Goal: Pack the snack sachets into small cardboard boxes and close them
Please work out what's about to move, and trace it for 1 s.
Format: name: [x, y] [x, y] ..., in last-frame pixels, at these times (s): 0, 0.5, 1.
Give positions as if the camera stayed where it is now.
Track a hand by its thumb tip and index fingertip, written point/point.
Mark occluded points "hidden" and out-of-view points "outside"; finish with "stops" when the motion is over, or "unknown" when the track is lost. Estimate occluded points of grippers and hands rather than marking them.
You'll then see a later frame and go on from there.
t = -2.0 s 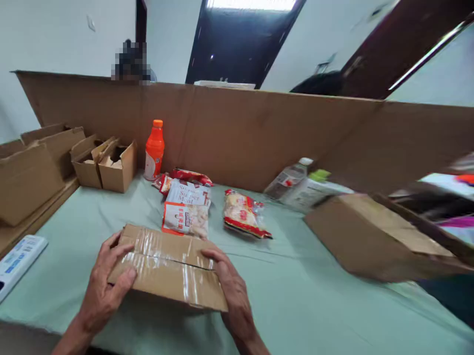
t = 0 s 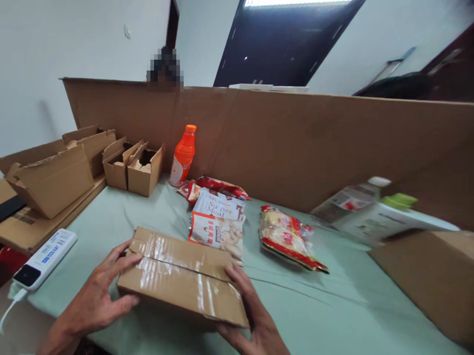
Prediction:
cardboard box with glossy tape: [184, 278] [112, 212] [105, 205]
left hand: [130, 292]/[140, 257] [98, 236]/[92, 218] [93, 226]/[87, 211]
right hand: [217, 316]/[224, 269] [141, 205]/[145, 187] [130, 199]/[134, 184]

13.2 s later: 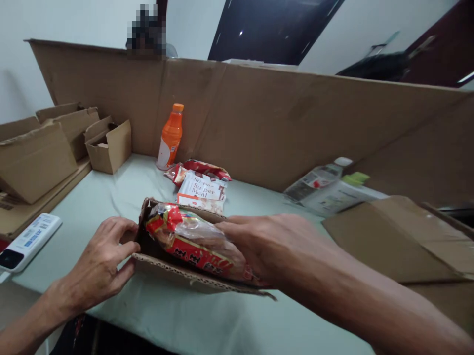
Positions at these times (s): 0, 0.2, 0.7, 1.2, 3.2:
small brown cardboard box: [194, 261] [192, 254] [194, 243] [205, 235] [265, 270]
red and yellow clear snack bag: [196, 242] [170, 247] [191, 245] [191, 245] hidden
left hand: [128, 253]/[139, 255] [129, 256]/[142, 259] [139, 251]/[152, 230] [148, 246]/[159, 234] unknown
right hand: [224, 252]/[234, 255] [195, 250]/[197, 257] [224, 226]/[204, 216] [247, 229]/[229, 207] [285, 325]/[268, 267]

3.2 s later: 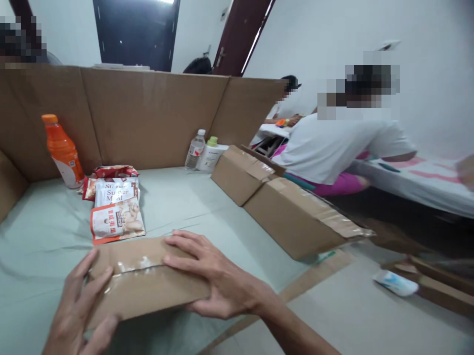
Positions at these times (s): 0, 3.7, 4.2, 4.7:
small brown cardboard box: [148, 276] [207, 193] stops
orange and white cashew sachet: [117, 221] [115, 241] [110, 173] [89, 327]
right hand: [188, 307]/[162, 263] [128, 237]/[131, 235] [138, 211]/[136, 199] [144, 302]/[134, 322]

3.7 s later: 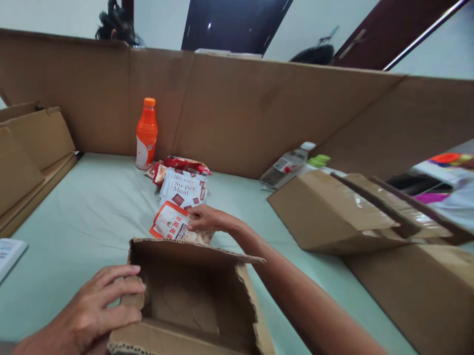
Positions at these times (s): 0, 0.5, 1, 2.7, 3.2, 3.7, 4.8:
small brown cardboard box: hidden [196, 299] [190, 297] [206, 319] [209, 322] [207, 301] [199, 292]
orange and white cashew sachet: [178, 225] [385, 162] [166, 295] [194, 322] [194, 322] [194, 322] hidden
white Super Meal sachet: [184, 188] [184, 188] [184, 188] [360, 166] [191, 289] [189, 293] hidden
right hand: [188, 225]/[192, 225] [329, 216]/[326, 200] [220, 298]/[206, 310] [279, 207]/[285, 197] [229, 283]/[225, 297] [286, 285]/[270, 280] [244, 327]/[225, 278]

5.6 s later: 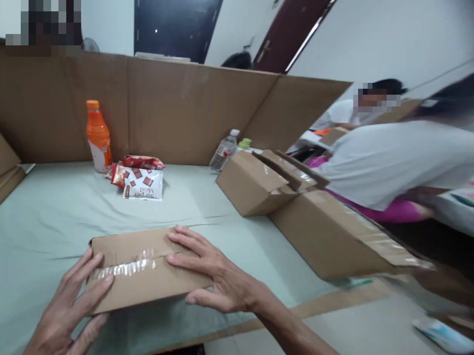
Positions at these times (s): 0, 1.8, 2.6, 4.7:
small brown cardboard box: [144, 268] [270, 221] stops
red snack packet: [143, 162] [143, 162] [143, 162] [170, 155]
left hand: [93, 305]/[115, 281] [141, 276]/[149, 259] unknown
right hand: [188, 308]/[167, 262] [195, 268]/[189, 254] [133, 267]/[124, 253] [180, 160]/[177, 160]

